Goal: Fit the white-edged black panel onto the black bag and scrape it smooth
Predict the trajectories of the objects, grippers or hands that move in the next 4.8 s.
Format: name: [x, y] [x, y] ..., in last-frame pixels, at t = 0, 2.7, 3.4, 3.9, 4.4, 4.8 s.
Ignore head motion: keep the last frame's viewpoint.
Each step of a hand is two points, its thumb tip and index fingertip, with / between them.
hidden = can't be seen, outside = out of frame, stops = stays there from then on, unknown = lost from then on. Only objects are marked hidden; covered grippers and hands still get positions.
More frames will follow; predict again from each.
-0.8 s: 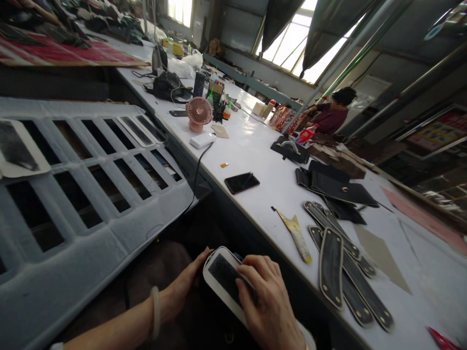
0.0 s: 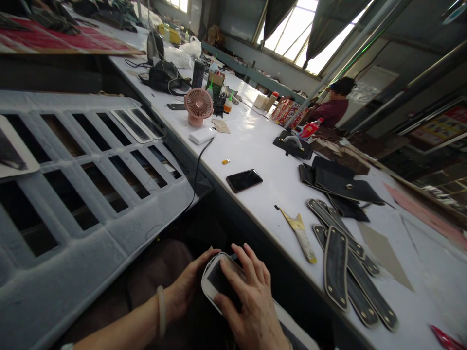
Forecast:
black bag with white-edged panel: [252, 311] [267, 325] [266, 318] [251, 303] [241, 307] [245, 303]
left hand: [215, 249]/[227, 257] outside outside outside [323, 347]/outside [318, 343]/outside
right hand: [227, 292]/[221, 262] outside/[313, 337] unknown

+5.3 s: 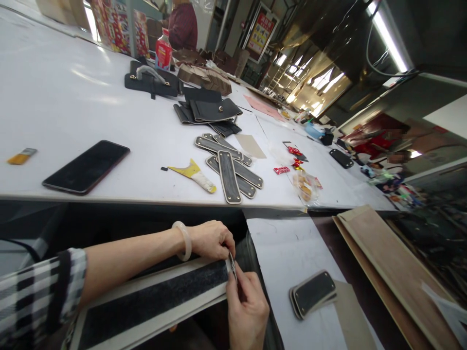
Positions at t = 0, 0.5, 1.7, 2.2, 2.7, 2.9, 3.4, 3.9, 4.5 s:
black bag with white-edged panel: [157, 299] [158, 299] [208, 277] [178, 284] [177, 303] [178, 298] [171, 305] [163, 319] [171, 306]
left hand: [225, 253]/[235, 260] [229, 254]/[236, 263] [223, 266]/[244, 273] [125, 246]/[141, 236] [74, 317]/[121, 287] [77, 314]/[121, 286] [67, 330]/[100, 299] [47, 349]/[96, 303] [61, 343]/[100, 296]
right hand: [232, 274]/[232, 262] [233, 274]/[230, 262] [230, 263]/[236, 268] [227, 258]/[230, 257] outside [87, 347]/outside outside outside [95, 343]/outside

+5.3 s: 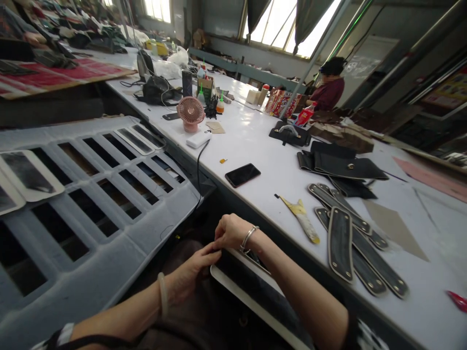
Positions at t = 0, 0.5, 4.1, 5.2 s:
black bag with white-edged panel: [259, 295] [264, 292] [255, 296] [249, 296]
left hand: [222, 252]/[227, 243] [222, 255]/[228, 239] [235, 241]/[228, 256] [237, 252]/[238, 248]
right hand: [216, 245]/[216, 246] [222, 257]/[218, 250] [258, 251]/[248, 267] [239, 250]/[230, 242]

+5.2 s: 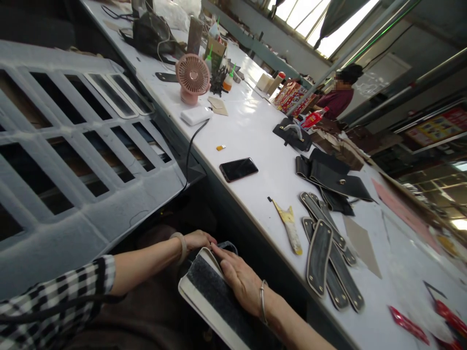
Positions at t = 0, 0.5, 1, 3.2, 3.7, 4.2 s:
black bag with white-edged panel: [223, 306] [222, 303] [228, 308] [234, 307] [236, 307] [228, 292]
left hand: [217, 251]/[218, 246] [219, 249]/[218, 249] [219, 247]/[213, 249] outside outside outside/[269, 349]
right hand: [222, 260]/[212, 245] [213, 251]/[201, 242] [220, 260]/[210, 240] unknown

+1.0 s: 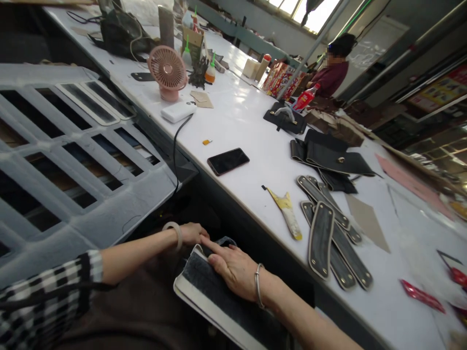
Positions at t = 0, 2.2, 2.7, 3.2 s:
black bag with white-edged panel: [225, 303] [228, 303] [231, 302] [225, 288]
left hand: [215, 243]/[209, 246] outside outside/[267, 344] outside/[269, 342]

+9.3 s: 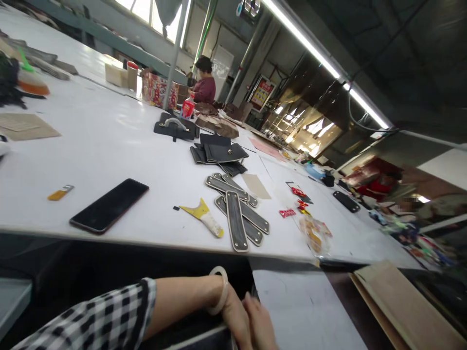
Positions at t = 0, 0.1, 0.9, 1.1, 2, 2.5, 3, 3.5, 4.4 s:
black bag with white-edged panel: [201, 342] [197, 339] outside outside outside outside outside outside outside
yellow scraper: [203, 216] [203, 216] outside outside outside outside outside outside outside
left hand: outside outside outside outside outside/[256, 333] outside/[257, 331] outside/[262, 325] outside/[261, 318] [235, 322]/[234, 328]
right hand: [257, 268]/[247, 279] [250, 253]/[243, 264] outside outside outside outside outside [236, 349]/outside [249, 348]/[234, 335]

